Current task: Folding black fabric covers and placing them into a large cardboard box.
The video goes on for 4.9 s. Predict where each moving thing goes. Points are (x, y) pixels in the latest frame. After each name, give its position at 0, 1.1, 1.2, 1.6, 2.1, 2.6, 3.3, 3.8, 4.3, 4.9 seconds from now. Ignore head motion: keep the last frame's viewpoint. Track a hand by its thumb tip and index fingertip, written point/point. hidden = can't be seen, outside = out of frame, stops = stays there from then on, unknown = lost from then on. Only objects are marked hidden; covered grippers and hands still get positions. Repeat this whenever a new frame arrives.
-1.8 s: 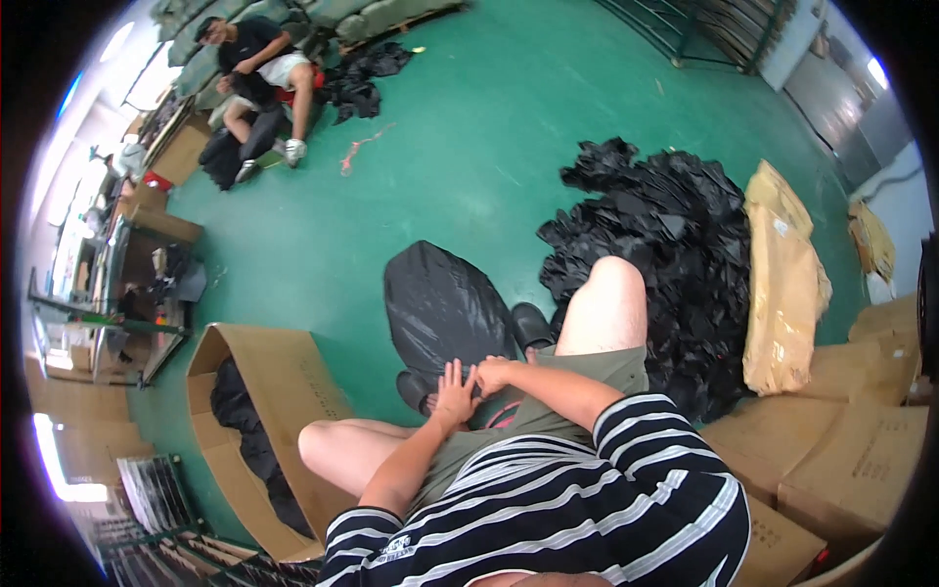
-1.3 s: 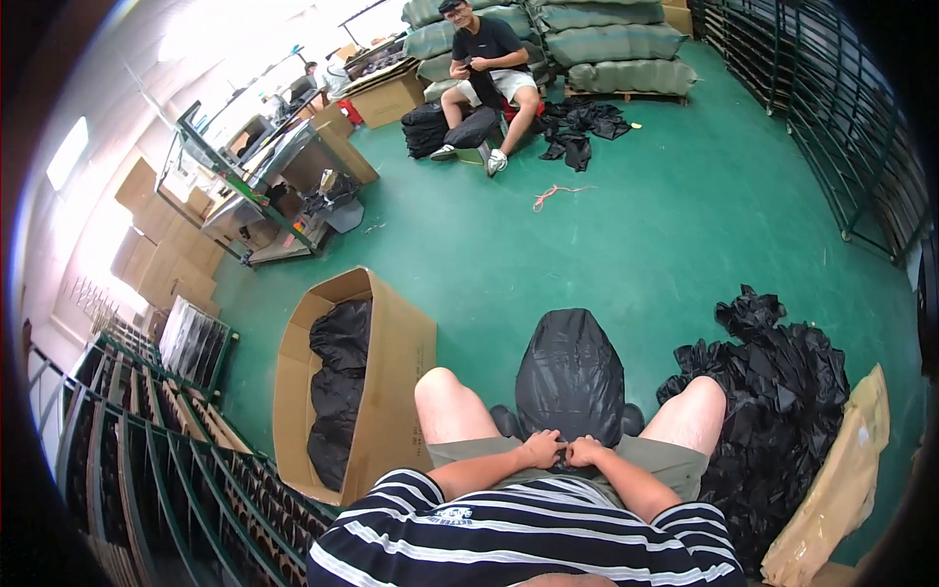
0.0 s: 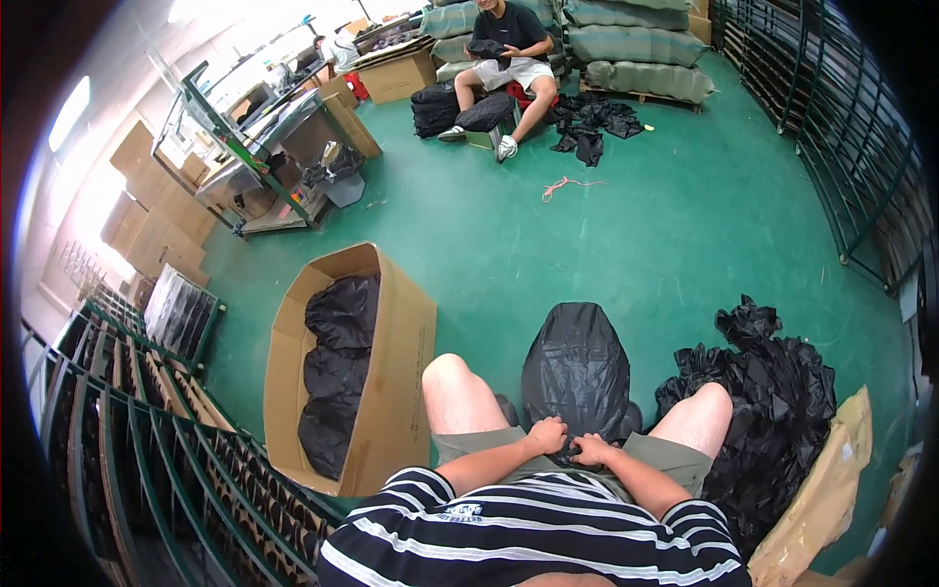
black fabric cover: hidden hidden hidden hidden hidden (730, 418) (797, 399) (569, 382) (560, 392) (528, 339)
left hand: (564, 438)/(562, 434) (566, 437)/(563, 432) (566, 440)/(564, 434) (555, 438)/(557, 429) (543, 442)/(554, 426) (537, 451)/(549, 433) (558, 444)/(565, 425) (526, 342)/(570, 334) (529, 377)/(556, 381) (452, 327)/(465, 311)
right hand: (570, 463)/(571, 448) (571, 459)/(574, 445) (573, 462)/(574, 449) (561, 457)/(564, 445) (696, 381)/(697, 380) (723, 423)/(712, 434) (790, 401)/(782, 414) (525, 475)/(541, 471) (603, 390)/(597, 383) (632, 429)/(618, 388)

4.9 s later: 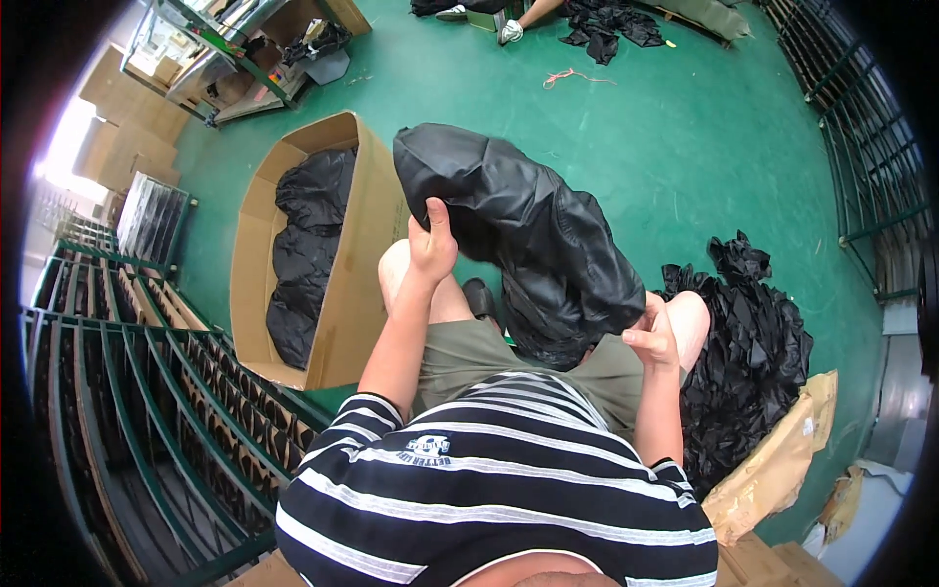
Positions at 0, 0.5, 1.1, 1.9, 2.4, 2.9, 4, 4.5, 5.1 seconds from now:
black fabric cover: (521, 217) (522, 232) (578, 303) (570, 288) (586, 276) (533, 246) (538, 328) (577, 354) (538, 341)
left hand: (434, 196)/(450, 181) (422, 222)/(434, 205) (581, 320)/(566, 252) (537, 269)/(537, 255) (523, 280)/(544, 254) (546, 240)/(559, 226) (507, 252)/(577, 274) (511, 349)/(529, 334) (413, 300)/(449, 311)
right hand: (624, 337)/(612, 289) (645, 266)/(656, 272) (581, 298)/(576, 274) (605, 313)/(609, 289) (645, 297)/(653, 295) (523, 301)/(512, 275) (628, 358)/(604, 318) (574, 339)/(590, 340) (610, 339)/(603, 339)

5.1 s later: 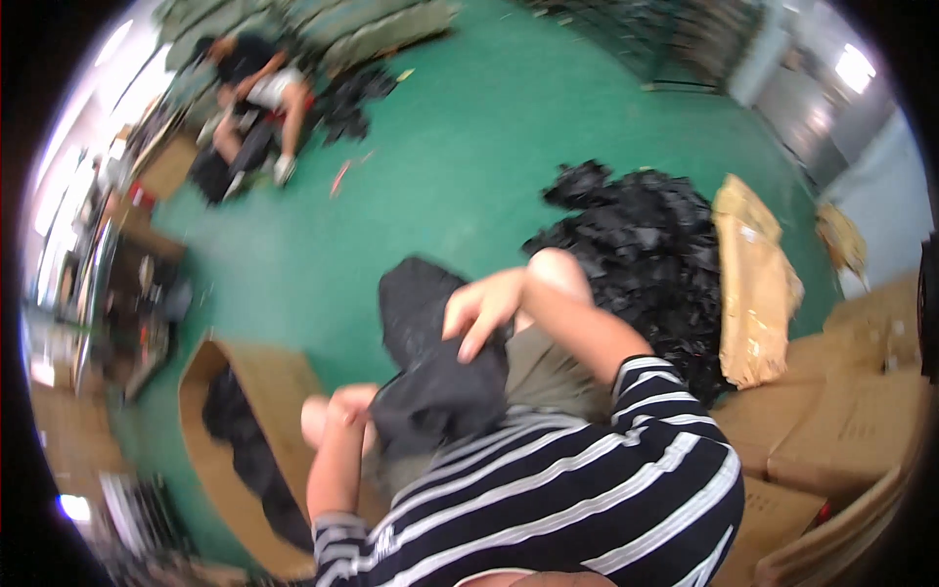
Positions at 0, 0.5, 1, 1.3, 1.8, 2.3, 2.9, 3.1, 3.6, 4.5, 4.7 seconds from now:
black fabric cover: (437, 399) (444, 353) (437, 351) (410, 358) (446, 333) (434, 366) (424, 394) (444, 411) (423, 406) (441, 471) (460, 472)
left hand: (338, 439)/(370, 427) (345, 336)/(418, 308) (322, 360)/(406, 334) (353, 318)/(397, 299) (391, 351)/(443, 338) (384, 328)/(435, 320) (329, 361)/(384, 346) (402, 387)/(449, 390) (365, 393)/(385, 387) (372, 474)/(397, 471) (375, 486)/(413, 488)
right hand: (468, 358)/(471, 360) (453, 272)/(436, 288) (469, 246)/(485, 256) (440, 230)/(440, 239) (424, 210)/(460, 228) (400, 296)/(434, 295) (455, 319)/(437, 340) (444, 363)/(471, 359) (493, 353)/(474, 368) (522, 408)/(523, 396) (551, 404)/(545, 398)

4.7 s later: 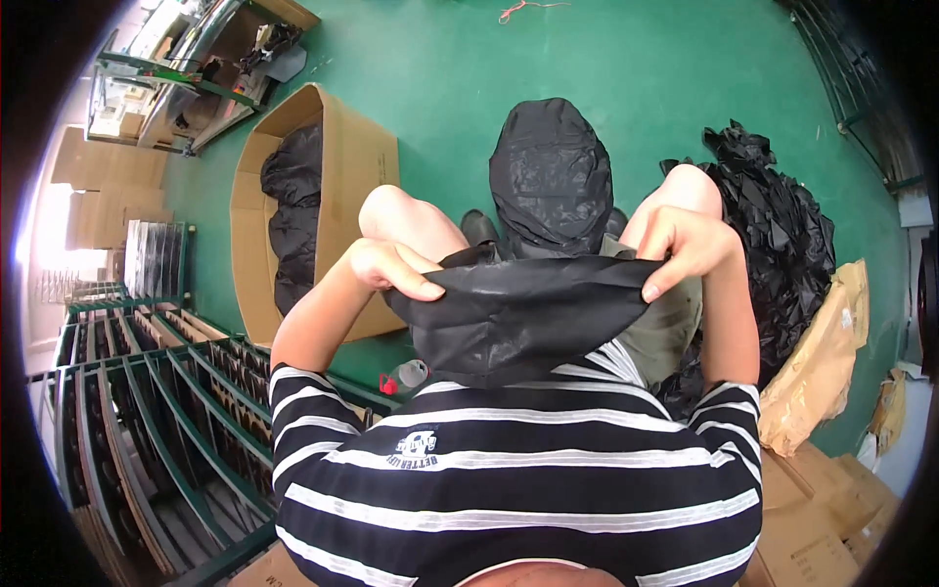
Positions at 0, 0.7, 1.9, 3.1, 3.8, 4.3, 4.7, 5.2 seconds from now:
black fabric cover: (516, 314) (525, 337) (526, 253) (551, 263) (541, 279) (543, 203) (550, 192) (546, 214)
left hand: (414, 282)/(453, 307) (507, 305)/(532, 332) (514, 232)/(538, 246) (488, 259)/(484, 275) (489, 262)/(490, 272) (494, 142)/(498, 146) (507, 135)/(513, 135) (494, 156)/(498, 166)
right hand: (646, 300)/(641, 292) (810, 375)/(799, 240) (567, 188)/(542, 196) (602, 241)/(612, 250) (601, 261)/(598, 265) (574, 141)/(573, 145) (575, 123)/(574, 125) (580, 151)/(585, 159)

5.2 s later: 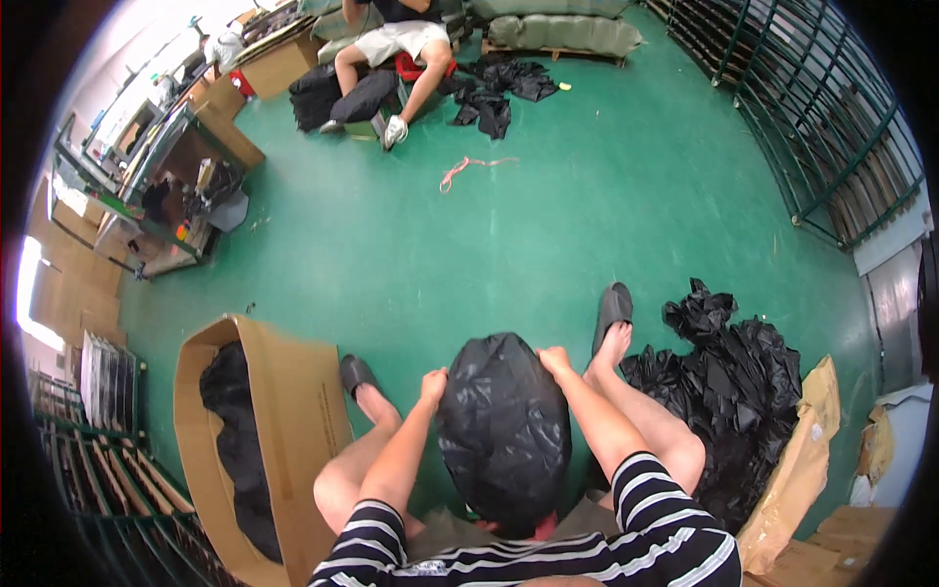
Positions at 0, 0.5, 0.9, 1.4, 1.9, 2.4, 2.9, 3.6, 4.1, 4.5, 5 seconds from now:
left hand: (444, 367)/(449, 374) (447, 433)/(433, 429) (454, 433)/(456, 437) (478, 452)/(477, 463) (471, 457)/(459, 457) (458, 393)/(419, 374) (455, 396)/(447, 383) (510, 502)/(503, 470) (505, 514)/(510, 481) (503, 517)/(507, 485) (498, 489)/(490, 455)
right hand: (536, 351)/(541, 357) (541, 398)/(557, 382) (538, 432)/(539, 434) (562, 446)/(563, 451) (553, 452)/(566, 445) (534, 411)/(556, 380) (527, 408)/(551, 378) (529, 481)/(537, 453) (537, 493)/(543, 467) (502, 496)/(504, 465) (519, 499)/(504, 477)

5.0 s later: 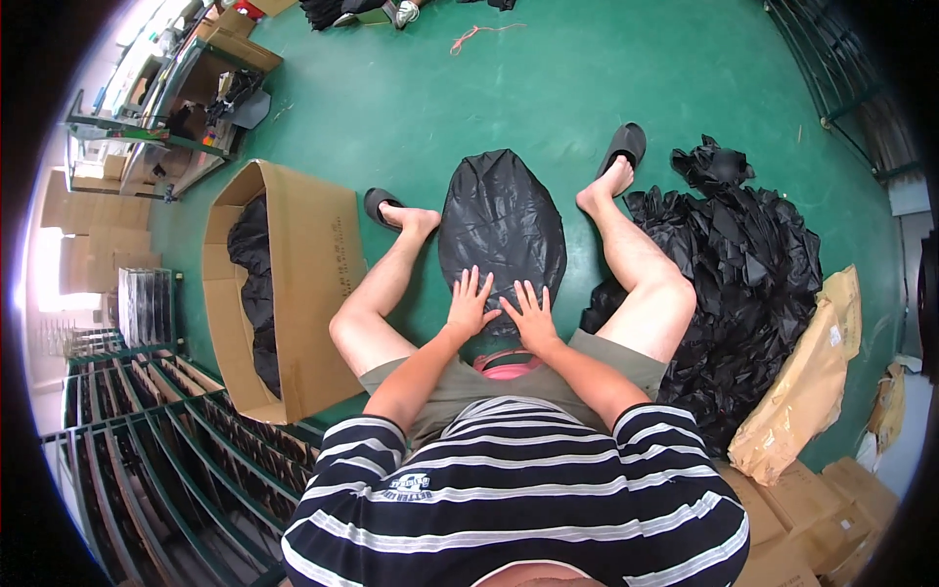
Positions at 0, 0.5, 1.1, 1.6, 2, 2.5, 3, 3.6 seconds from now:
left hand: (499, 313)/(491, 274) (508, 324)/(508, 293) (508, 327)/(512, 295) (516, 330)/(516, 301) (513, 327)/(514, 299) (510, 331)/(515, 295) (511, 333)/(517, 305) (505, 333)/(513, 310)
right hand: (520, 328)/(504, 298) (523, 324)/(514, 292) (526, 329)/(521, 285) (528, 339)/(525, 293) (529, 338)/(523, 293) (527, 332)/(522, 286) (529, 340)/(526, 292) (529, 338)/(525, 299)

